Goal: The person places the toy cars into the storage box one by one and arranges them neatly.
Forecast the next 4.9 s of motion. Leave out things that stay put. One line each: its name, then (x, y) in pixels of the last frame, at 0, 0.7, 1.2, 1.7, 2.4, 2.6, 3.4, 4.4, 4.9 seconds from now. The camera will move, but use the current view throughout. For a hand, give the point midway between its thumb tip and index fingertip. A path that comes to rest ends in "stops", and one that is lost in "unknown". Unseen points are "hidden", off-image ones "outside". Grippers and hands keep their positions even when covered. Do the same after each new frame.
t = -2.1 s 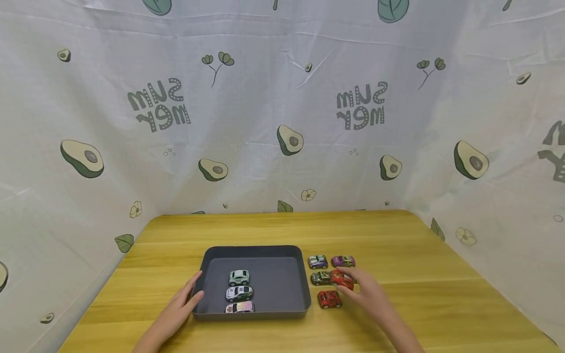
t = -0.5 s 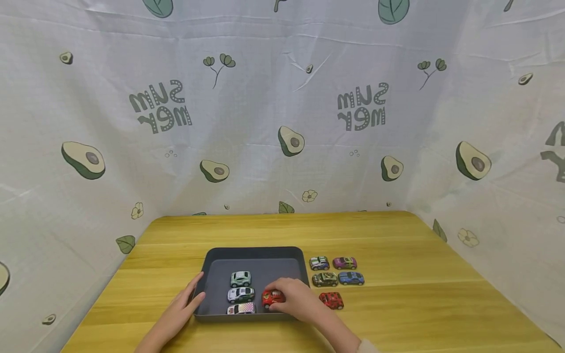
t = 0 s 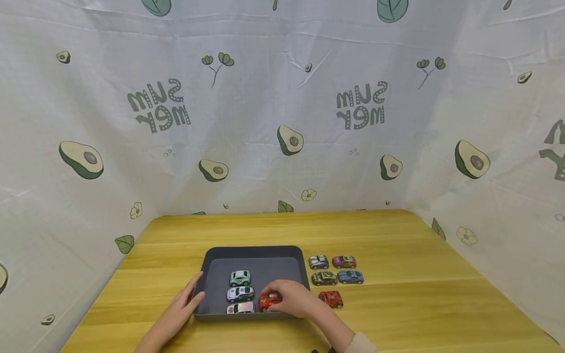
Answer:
blue toy car: (350, 277) (350, 277) (350, 277) (350, 277) (350, 277) (350, 277) (350, 278) (351, 278) (338, 273)
right hand: (273, 308) (273, 308) (276, 295) (303, 279) (344, 271) (351, 272) (356, 279) (355, 279) (343, 271)

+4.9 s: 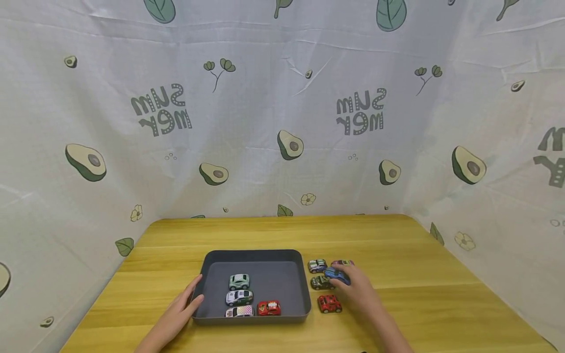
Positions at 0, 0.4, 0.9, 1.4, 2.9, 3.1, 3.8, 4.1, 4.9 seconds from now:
blue toy car: (337, 276) (321, 274) (295, 279) (276, 285) (267, 288) stops
right hand: (342, 274) (325, 275) (299, 281) (279, 287) (272, 291) (271, 291) (272, 292) (272, 293) (276, 280)

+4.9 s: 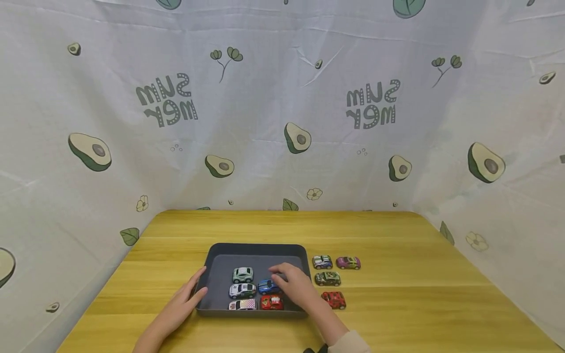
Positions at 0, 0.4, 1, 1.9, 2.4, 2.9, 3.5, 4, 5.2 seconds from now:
purple and yellow toy car: (348, 263) (348, 263) (347, 263) (346, 262) (346, 264) (334, 250) (288, 261) (284, 265) (275, 270)
right hand: (280, 276) (298, 267) (335, 255) (356, 266) (357, 270) (342, 255) (296, 265) (291, 268) (282, 273)

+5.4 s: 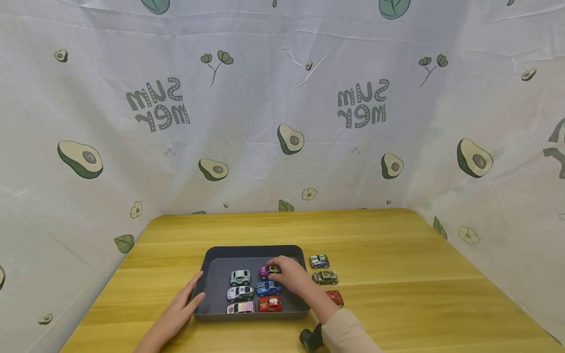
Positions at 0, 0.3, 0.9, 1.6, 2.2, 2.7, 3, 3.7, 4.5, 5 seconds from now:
dark red toy car: (335, 297) (335, 297) (335, 297) (335, 297) (335, 297) (335, 297) (335, 297) (331, 299) (326, 287) (305, 281)
right hand: (277, 274) (274, 275) (273, 277) (277, 270) (298, 273) (321, 280) (334, 289) (339, 303) (336, 292) (313, 285)

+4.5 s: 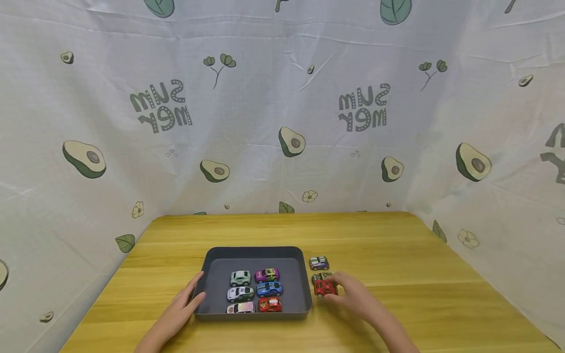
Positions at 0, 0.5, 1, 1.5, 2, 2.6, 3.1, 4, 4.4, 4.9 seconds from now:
dark red toy car: (326, 287) (305, 282) (294, 293) (293, 300) stops
right hand: (335, 293) (313, 286) (302, 299) (302, 306) (301, 301) (322, 274) (332, 276) (335, 285) (335, 288) (332, 281)

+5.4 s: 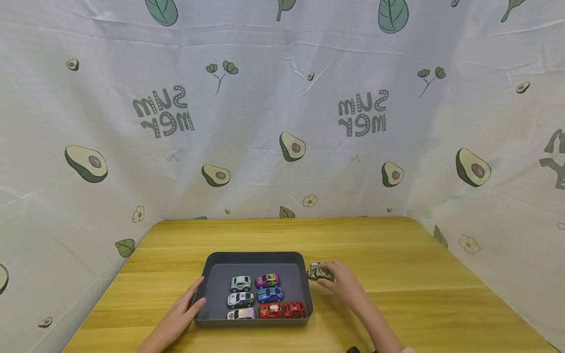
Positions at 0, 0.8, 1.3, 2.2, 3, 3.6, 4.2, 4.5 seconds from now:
green camouflage toy car: (320, 274) (297, 286) (293, 291) stops
right hand: (327, 277) (304, 289) (301, 294) (302, 277) (326, 266) (328, 268) stops

